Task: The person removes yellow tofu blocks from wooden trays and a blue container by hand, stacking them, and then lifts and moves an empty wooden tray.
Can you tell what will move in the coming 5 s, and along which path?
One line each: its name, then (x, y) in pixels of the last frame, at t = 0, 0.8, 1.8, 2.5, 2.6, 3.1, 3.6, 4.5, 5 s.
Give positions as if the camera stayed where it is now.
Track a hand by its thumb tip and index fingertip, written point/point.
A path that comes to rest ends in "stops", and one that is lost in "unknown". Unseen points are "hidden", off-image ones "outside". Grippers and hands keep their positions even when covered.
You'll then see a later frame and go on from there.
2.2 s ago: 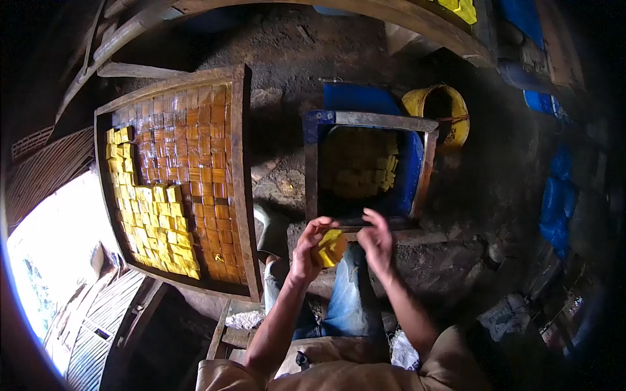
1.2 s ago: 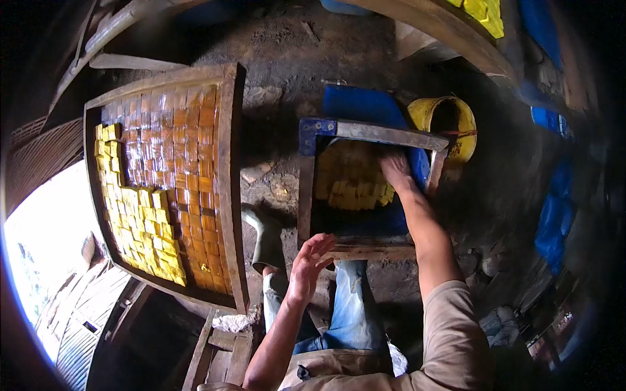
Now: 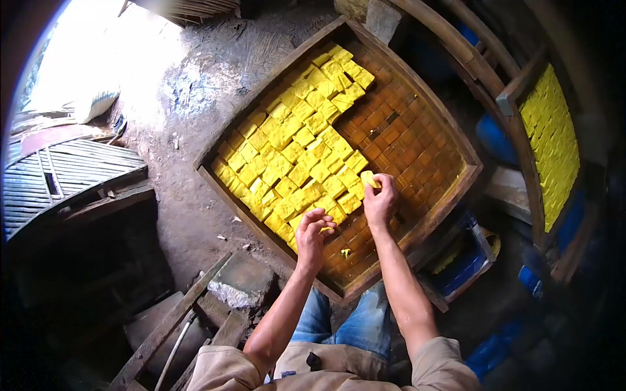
bunch of yellow tofu blocks: (370, 180) (341, 146) (326, 152) (291, 212) (288, 214) (279, 216) (272, 216) (289, 223) (285, 232)
left hand: (320, 224)/(322, 212) (300, 208)/(303, 194) (291, 160)/(304, 147) (278, 205)/(283, 186) (276, 207)/(281, 188) (264, 208)/(274, 187) (257, 208)/(266, 191) (263, 217)/(279, 198) (260, 224)/(278, 204)
right hand: (368, 183)/(375, 178) (340, 150)/(349, 138) (333, 160)/(325, 138) (353, 173)/(356, 161) (346, 179)/(348, 166) (333, 162)/(339, 144) (319, 147)/(327, 133) (323, 212)/(333, 191) (337, 188)/(340, 173)

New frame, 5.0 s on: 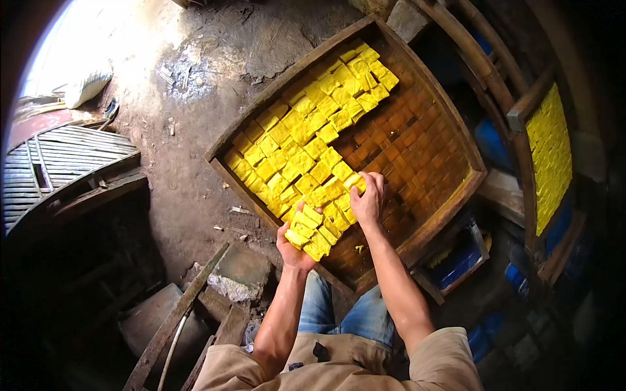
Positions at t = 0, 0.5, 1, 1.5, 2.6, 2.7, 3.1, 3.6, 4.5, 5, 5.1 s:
bunch of yellow tofu blocks: (312, 232) (303, 236) (295, 235) (301, 230) (311, 286) (305, 282) (285, 265) (266, 253) (387, 292) (453, 297) (450, 292)
small stack of yellow tofu: hidden hidden hidden hidden (345, 205) (342, 202) (333, 194) (319, 179) (449, 280) (444, 247) hidden
left hand: (286, 223)/(304, 203) (278, 228)/(294, 206) (267, 227)/(286, 206) (277, 211)/(305, 200) (292, 278)/(319, 253) (286, 273)/(313, 249) (268, 253)/(297, 233) (246, 242)/(275, 225) (376, 284)/(398, 275) (455, 288)/(456, 282) (452, 283)/(453, 278)
right hand: (359, 188)/(364, 173) (341, 175)/(347, 161) (330, 160)/(337, 146) (333, 168)/(326, 157) (346, 206)/(350, 195) (347, 204)/(356, 189) (335, 198)/(340, 179) (322, 183)/(326, 163) (451, 295)/(457, 274) (440, 250)/(447, 242) (432, 243)/(438, 235)

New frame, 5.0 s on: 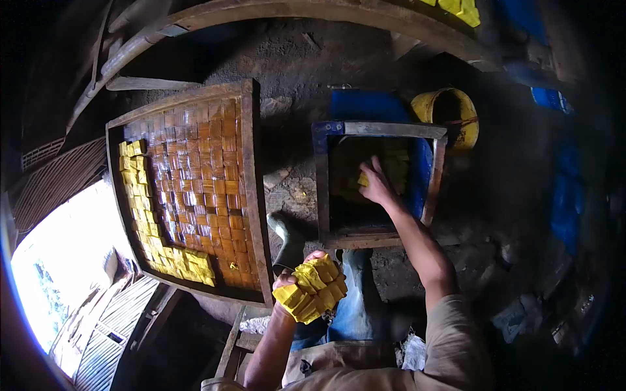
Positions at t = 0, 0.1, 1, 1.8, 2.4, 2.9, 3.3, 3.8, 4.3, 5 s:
bunch of yellow tofu blocks: (311, 289) (313, 280) (347, 244) (340, 248) (342, 246) (358, 247) (344, 252) (355, 235) (374, 182) hidden
left hand: (291, 280)/(327, 255) (294, 270)/(328, 247) (341, 220)/(364, 217) (324, 232)/(347, 225) (327, 232)/(347, 221) (359, 219)/(353, 206) (344, 232)/(351, 217) (350, 218)/(355, 206) (347, 200)/(351, 190) (308, 245)/(321, 229)
right hand: (364, 184)/(362, 168) (361, 178)/(358, 164) (354, 260)/(348, 230) (353, 151)/(369, 140) (366, 176)/(375, 163) (390, 212)/(386, 192) (384, 163)/(378, 152) (383, 198)/(388, 177) (368, 184)/(372, 174) (371, 170)/(383, 162)

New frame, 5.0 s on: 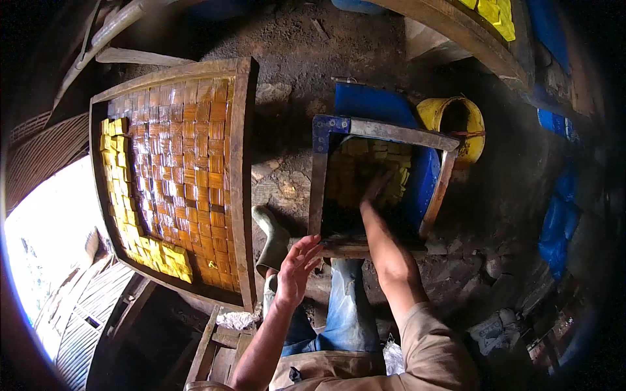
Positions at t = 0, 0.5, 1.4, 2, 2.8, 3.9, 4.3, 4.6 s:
small stack of yellow tofu: hidden hidden (163, 271) (166, 256) hidden hidden hidden hidden
bunch of yellow tofu blocks: hidden hidden hidden hidden hidden hidden (172, 277) (162, 267)
left hand: (297, 257)/(312, 237) (277, 281)/(294, 258) (164, 293)/(164, 286) (158, 293)/(157, 285) (233, 291)/(232, 281) (184, 300)/(181, 292) (163, 300)/(162, 294) (161, 300)/(160, 293)
right hand: (369, 173)/(383, 166) (372, 194)/(386, 183) (164, 270)/(159, 267) (169, 261)/(160, 246) (368, 162)/(379, 153) (196, 268)/(186, 259) (175, 279)/(171, 276) (164, 267)/(158, 259)

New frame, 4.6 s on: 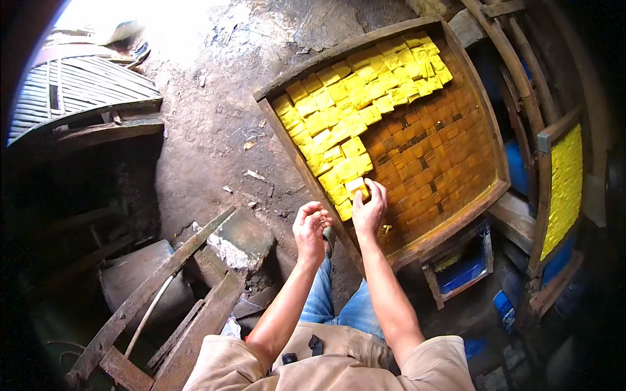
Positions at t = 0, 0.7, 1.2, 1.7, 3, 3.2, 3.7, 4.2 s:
bunch of yellow tofu blocks: (357, 189) (359, 164) (353, 146) (318, 179) (274, 211) (275, 213) (272, 220) (273, 220)
small stack of yellow tofu: hidden hidden hidden hidden (314, 165) (315, 164) (322, 182) (333, 181)
left hand: (316, 213)/(317, 204) (306, 203)/(307, 193) (300, 190)/(303, 176) (298, 164)/(317, 148) (257, 208)/(265, 189) (259, 209)/(266, 190) (256, 217)/(262, 198) (256, 216)/(264, 196)
right hand: (360, 191)/(367, 181) (357, 166)/(368, 157) (351, 148)/(362, 136) (343, 172)/(349, 152) (341, 172)/(346, 153) (317, 171)/(323, 158) (328, 186)/(321, 173) (340, 186)/(337, 171)

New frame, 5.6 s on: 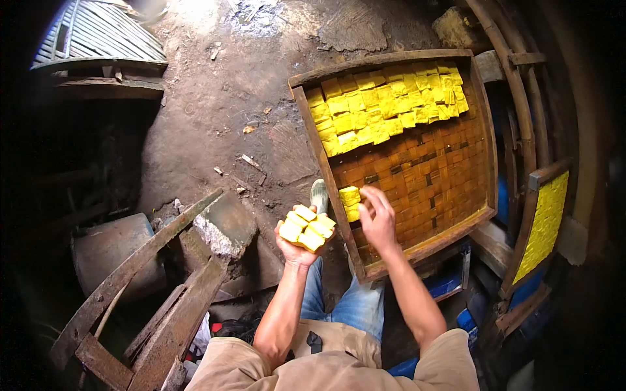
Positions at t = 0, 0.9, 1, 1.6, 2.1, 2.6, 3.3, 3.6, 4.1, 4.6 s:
bunch of yellow tofu blocks: (307, 228) (317, 219) (329, 216) (412, 206) (437, 180) (454, 154) (429, 161) (415, 156) (412, 151) (411, 146)
small stack of yellow tofu: (350, 196) (362, 225) (384, 200) (460, 103) (457, 95) (489, 104) (455, 111) (456, 103) (458, 98) (452, 83)
left hand: (279, 220)/(305, 206) (284, 205)/(310, 190) (297, 200)/(324, 186) (388, 188)/(405, 180) (417, 164)/(432, 154) (444, 122)/(458, 128) (424, 139)/(434, 144) (408, 132)/(419, 137) (403, 130)/(413, 132) (404, 126)/(414, 129)
right hand: (360, 208)/(361, 192) (364, 233)/(359, 220) (382, 205)/(390, 186) (460, 106)/(466, 99) (458, 87)/(461, 83) (502, 107)/(491, 91) (458, 112)/(464, 107) (456, 104)/(462, 101) (461, 98)/(463, 94) (456, 81)/(460, 76)

